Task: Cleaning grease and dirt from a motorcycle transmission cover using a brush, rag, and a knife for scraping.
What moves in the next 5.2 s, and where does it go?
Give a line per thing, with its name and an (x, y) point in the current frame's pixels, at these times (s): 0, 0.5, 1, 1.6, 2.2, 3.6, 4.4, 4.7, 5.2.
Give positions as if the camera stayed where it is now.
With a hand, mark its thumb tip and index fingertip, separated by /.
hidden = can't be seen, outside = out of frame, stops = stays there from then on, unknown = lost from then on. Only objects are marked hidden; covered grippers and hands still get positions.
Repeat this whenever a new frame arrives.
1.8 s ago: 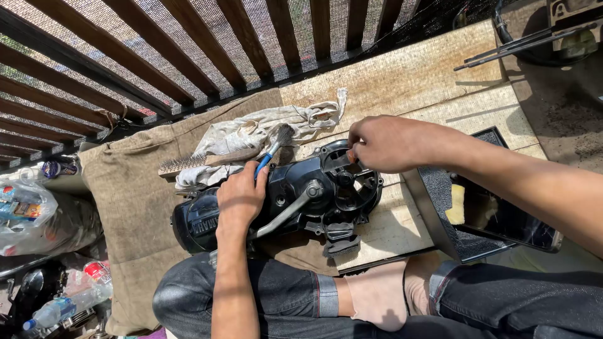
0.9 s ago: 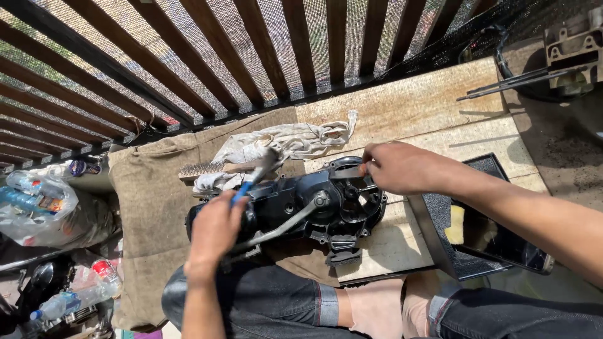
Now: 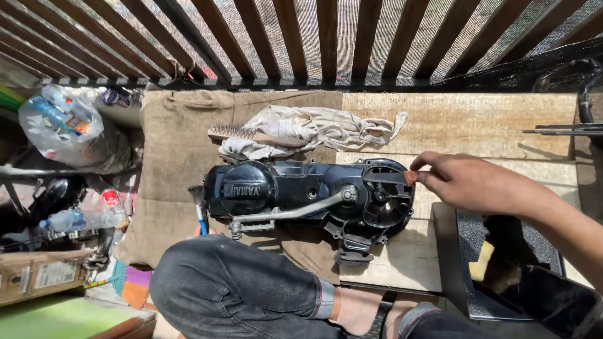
knife with orange-brown handle: (407, 177) (411, 187) (386, 229) (373, 234) (399, 205) (435, 183) (443, 178) (440, 180) (447, 179)
left hand: (211, 232)/(201, 229) (214, 229)/(203, 226) (189, 243)/(176, 233) (274, 233)/(260, 204) (285, 207)/(264, 191) (269, 182)/(257, 184) (270, 183)/(260, 178) (270, 182)/(258, 182) (271, 184)/(257, 185)
right hand: (422, 178)/(415, 171) (419, 184)/(436, 184) (418, 257)/(406, 232) (412, 259)/(381, 228) (448, 241)/(423, 207) (458, 212)/(451, 179) (459, 206)/(455, 175) (462, 212)/(456, 179) (468, 211)/(463, 173)

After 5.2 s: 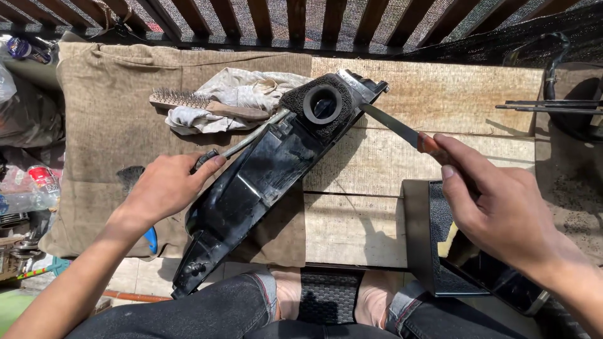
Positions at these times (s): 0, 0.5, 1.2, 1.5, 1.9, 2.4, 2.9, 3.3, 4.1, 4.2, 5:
knife with orange-brown handle: (422, 142) (410, 130) (417, 135) (413, 129) (425, 109) (415, 119) (425, 113) (431, 114) (348, 208) (345, 211) (335, 234)
right hand: (446, 178)/(439, 135) (430, 169)/(432, 126) (445, 156)/(432, 128) (445, 141)/(430, 122) (465, 112)/(446, 96) (450, 131)/(434, 114) (466, 122)/(449, 110) (471, 121)/(454, 108) (359, 235)/(361, 212) (350, 236)/(351, 210) (344, 257)/(338, 245)

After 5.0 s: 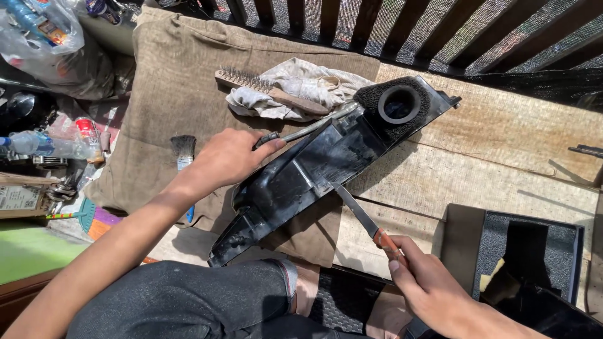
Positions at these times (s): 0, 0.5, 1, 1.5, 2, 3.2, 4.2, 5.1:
black motorcycle transmission cover: (325, 165) (325, 166) (324, 164) (316, 157) (311, 148) (318, 146) (328, 159) (327, 164)
knife with orange-brown handle: (379, 236) (345, 251) (345, 254) (357, 265) (364, 261) (371, 254) (363, 238) (331, 188)
left hand: (281, 142)/(266, 137) (281, 143)/(269, 140) (281, 143)/(269, 134) (267, 129)/(247, 145) (261, 135)/(247, 147) (195, 139)/(193, 125) (226, 225)/(241, 208) (237, 246)/(257, 224)
right hand: (386, 261)/(379, 248) (354, 282)/(347, 254) (356, 281)/(350, 267) (368, 293)/(367, 284) (373, 289)/(377, 289) (382, 282)/(384, 280) (377, 258)/(367, 243) (360, 204)/(336, 184)

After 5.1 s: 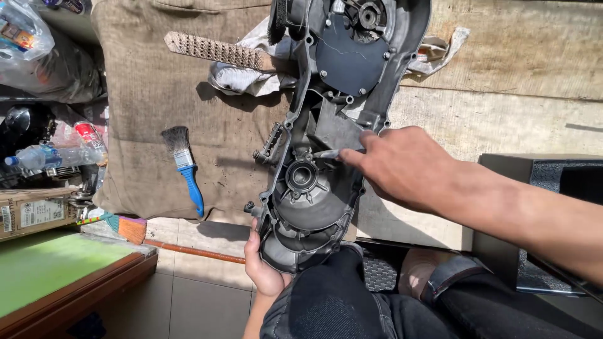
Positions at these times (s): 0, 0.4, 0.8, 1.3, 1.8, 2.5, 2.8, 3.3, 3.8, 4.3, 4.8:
blue-handled paint brush: (186, 168) (186, 168) (186, 168) (183, 171) (213, 169) (333, 164) (325, 183) (327, 167) (324, 125) (322, 163) (336, 161)
knife with orange-brown handle: (337, 154) (328, 152) (324, 151) (330, 159) (356, 101) (371, 111) (368, 112) (373, 114) (370, 117) (378, 109) (387, 119)
left hand: (250, 232)/(267, 205) (250, 230)/(268, 205) (249, 230)/(267, 204) (197, 210)/(191, 207) (186, 195)/(190, 182) (318, 195)/(313, 178) (310, 196)/(304, 182) (321, 181)/(307, 188) (323, 144)/(310, 138) (316, 188)/(313, 169) (336, 182)/(329, 166)
right hand: (373, 168)/(343, 149) (362, 159)/(343, 150) (347, 161)/(351, 151) (348, 162)/(343, 155) (428, 127)/(372, 104) (435, 143)/(381, 106) (436, 144)/(374, 103) (439, 144)/(383, 107) (439, 147)/(380, 108) (441, 146)/(390, 102) (434, 155)/(402, 108)

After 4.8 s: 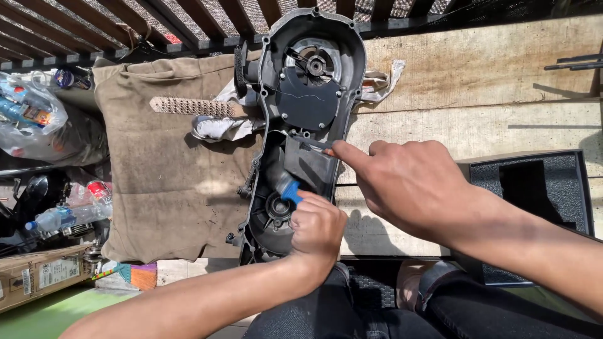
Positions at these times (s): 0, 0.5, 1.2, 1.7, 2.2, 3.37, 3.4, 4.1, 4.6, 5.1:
blue-handled paint brush: (290, 189) (287, 190) (284, 158) (265, 223) (299, 230) (117, 156) (120, 163) (168, 191) stops
knife with orange-brown handle: (326, 150) (330, 158) (328, 157) (335, 156) (328, 161) (319, 208) (318, 208) (310, 218) (288, 213) (265, 207)
left hand: (303, 207)/(294, 193) (302, 205)/(298, 203) (292, 177)/(286, 163) (266, 225)/(253, 218) (287, 243)/(285, 237) (133, 177)/(128, 173) (133, 181)/(133, 179) (200, 199)/(178, 196) (202, 199)/(182, 196) (204, 198)/(183, 195)
right hand: (369, 176)/(339, 139) (364, 189)/(340, 153) (365, 179)/(336, 147) (373, 180)/(346, 145) (363, 181)/(338, 151) (357, 232)/(317, 204) (357, 232)/(316, 204) (351, 240)/(310, 212) (265, 206)/(277, 205) (284, 199)/(291, 200)

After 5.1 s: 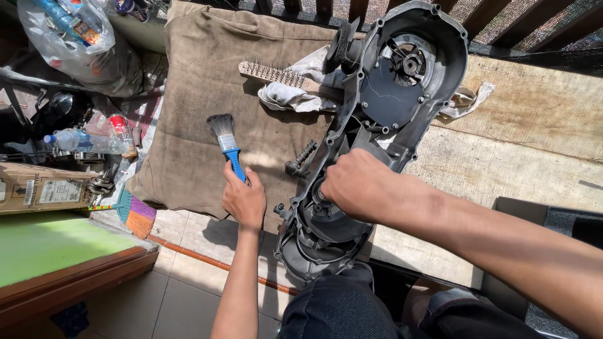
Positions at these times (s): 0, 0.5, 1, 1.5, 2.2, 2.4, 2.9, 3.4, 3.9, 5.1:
black motorcycle transmission cover: (367, 144) (367, 144) (367, 144) (367, 144) (367, 151) (353, 151) (348, 145) (363, 70) outside (462, 88)
knife with orange-brown handle: (321, 193) (334, 190) (341, 187) (345, 183) (348, 192) (346, 195) (351, 192) (440, 68) hidden hidden
left hand: (247, 168)/(228, 160) (248, 168)/(228, 161) (248, 168)/(228, 161) (248, 173)/(226, 163) (283, 239)/(309, 227) (257, 231)/(290, 215) (263, 249)/(277, 233) (347, 16)/(348, 31) outside (587, 186)/outside
right hand: (343, 190)/(348, 193) (353, 196)/(353, 193) (363, 195)/(354, 190) (357, 193)/(357, 192) (362, 205)/(362, 195) (356, 201)/(367, 197) (363, 201)/(377, 201) (473, 73)/(453, 73) outside outside/(591, 27)

